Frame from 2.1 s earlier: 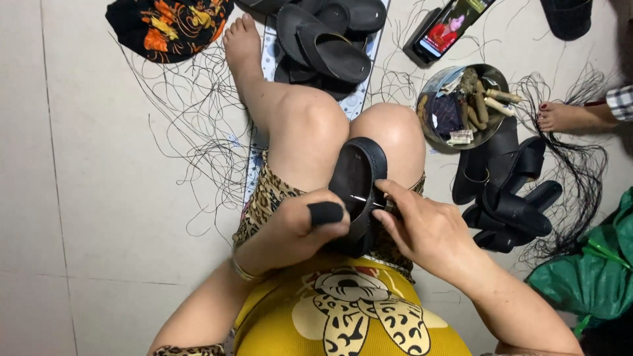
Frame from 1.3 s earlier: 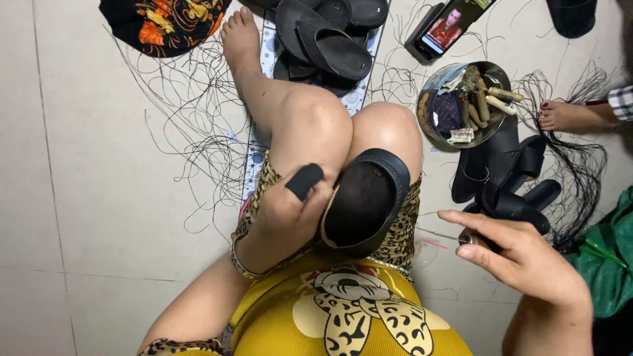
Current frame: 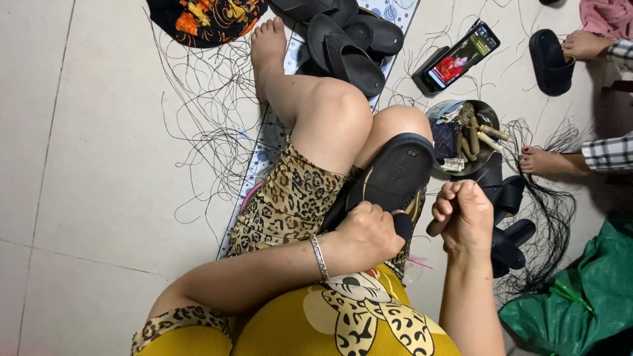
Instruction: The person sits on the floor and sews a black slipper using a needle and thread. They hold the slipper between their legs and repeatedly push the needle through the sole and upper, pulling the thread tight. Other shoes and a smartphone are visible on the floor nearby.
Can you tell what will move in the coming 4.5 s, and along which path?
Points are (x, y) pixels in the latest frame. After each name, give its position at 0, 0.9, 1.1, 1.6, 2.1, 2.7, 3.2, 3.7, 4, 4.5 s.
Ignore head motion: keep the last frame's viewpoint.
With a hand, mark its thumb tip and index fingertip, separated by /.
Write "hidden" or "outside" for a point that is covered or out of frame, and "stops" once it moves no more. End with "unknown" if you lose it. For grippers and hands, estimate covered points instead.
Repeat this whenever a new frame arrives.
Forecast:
black slipper with tan trim: (388, 188) (383, 184) (385, 184) (383, 184) (388, 183) (370, 186) (386, 192) (380, 184) stops
wooden-handled sewing awl: (440, 223) (450, 213) (437, 238) (425, 202) (436, 212) (475, 235) (512, 259) (424, 216) (431, 213) (443, 208)
black sewing thread: hidden hidden hidden hidden hidden hidden hidden (404, 195) (389, 142) (329, 146)
left hand: (397, 217)/(388, 229) (381, 226)/(373, 236) (382, 227)/(374, 237) (383, 224)/(376, 234) (381, 223)/(377, 232) (367, 214)/(345, 222) (370, 203)/(373, 189) (372, 201)/(383, 205) (386, 126)/(381, 122) (255, 63)/(263, 75)
right hand: (474, 182)/(460, 192) (440, 212)/(440, 206) (451, 207)/(447, 216) (423, 202)/(419, 190) (446, 176)/(435, 188) (505, 201)/(495, 207) (550, 233)/(543, 233) (413, 212)/(417, 186) (408, 235)/(399, 231) (450, 171)/(442, 177)

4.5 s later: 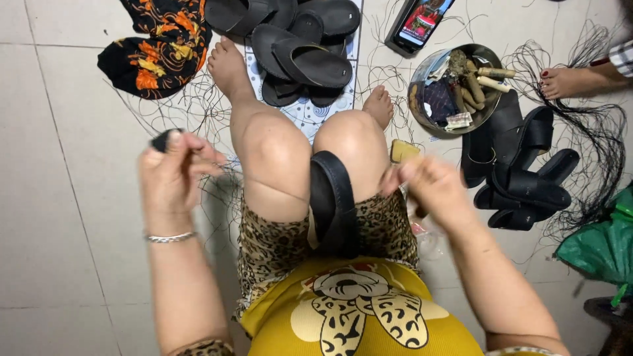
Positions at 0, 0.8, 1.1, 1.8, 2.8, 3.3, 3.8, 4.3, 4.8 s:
black slipper with tan trim: (333, 204) (333, 197) (325, 193) (324, 203) stops
wooden-handled sewing awl: (417, 206) (373, 214) (340, 204) (375, 220) stops
black sewing thread: (272, 189) (272, 193) (272, 193) (277, 208) (256, 209) (252, 213) (252, 212) (250, 219) (258, 217)
left hand: (176, 138)/(190, 144) (348, 222)/(321, 248) (343, 219)/(316, 245) (303, 225)/(309, 232) (285, 225)/(292, 233) (283, 227)/(290, 234) (285, 224)/(291, 231) (285, 228)/(291, 235) (288, 226)/(295, 233)
right hand: (407, 172)/(403, 178) (372, 221)/(350, 207) (343, 210)/(341, 198) (410, 114)/(413, 88) (416, 74)/(422, 52) (405, 92)/(402, 67) (413, 75)/(417, 51) (402, 88)/(403, 66) (378, 145)/(384, 121)

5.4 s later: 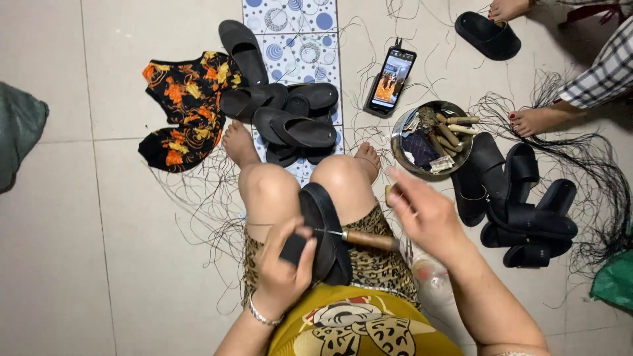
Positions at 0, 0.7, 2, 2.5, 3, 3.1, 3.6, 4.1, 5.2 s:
black slipper with tan trim: (324, 234) (332, 227) (324, 219) (326, 226) stops
wooden-handled sewing awl: (364, 238) (347, 229) hidden (345, 229) (397, 252) (409, 235) (379, 232) (365, 229) (360, 230)
black sewing thread: (272, 225) (320, 233) (262, 233) (260, 226) (296, 226) (296, 225) (302, 228) (349, 213) (349, 213)
left hand: (313, 241)/(307, 236) (315, 261)/(315, 253) (337, 240)/(319, 265) (312, 233)/(317, 235) (281, 221)/(285, 213) (280, 219)/(280, 211) (289, 230)/(290, 220) (292, 229)/(294, 221) (295, 226)/(297, 221)
right hand: (393, 198)/(391, 170) (349, 232)/(344, 218) (348, 226)/(337, 221) (344, 235)/(340, 218) (392, 252)/(398, 253) (381, 249)/(393, 248) (376, 227)/(362, 219) (354, 222)/(358, 223) (350, 228)/(348, 224)

